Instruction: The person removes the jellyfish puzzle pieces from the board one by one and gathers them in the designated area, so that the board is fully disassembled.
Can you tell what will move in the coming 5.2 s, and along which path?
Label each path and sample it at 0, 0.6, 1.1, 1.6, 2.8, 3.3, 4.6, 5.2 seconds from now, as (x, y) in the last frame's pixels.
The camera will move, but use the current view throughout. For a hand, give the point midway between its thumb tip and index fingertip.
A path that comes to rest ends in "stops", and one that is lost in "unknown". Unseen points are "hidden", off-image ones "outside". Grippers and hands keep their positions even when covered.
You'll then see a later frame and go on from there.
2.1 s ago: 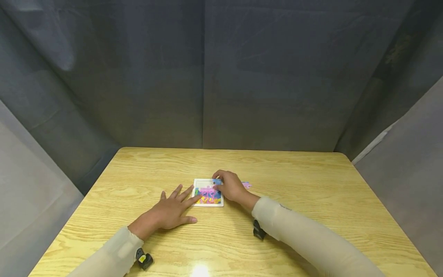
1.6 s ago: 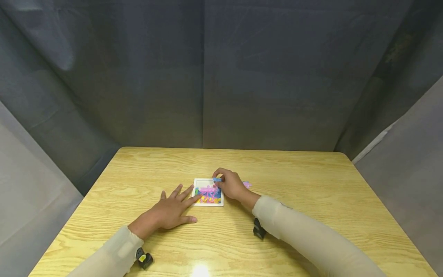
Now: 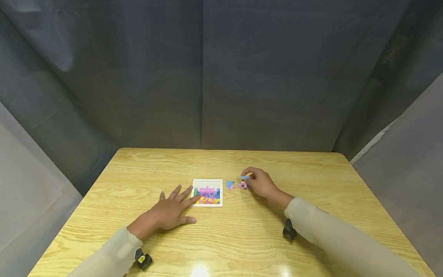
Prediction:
blue corner puzzle piece with jellyfish eye: (245, 180) (256, 182) (257, 184) (257, 185) hidden (258, 185) stops
right hand: (250, 177) (259, 179) (261, 181) (261, 181) (245, 179) (230, 183) (209, 192) (210, 192)

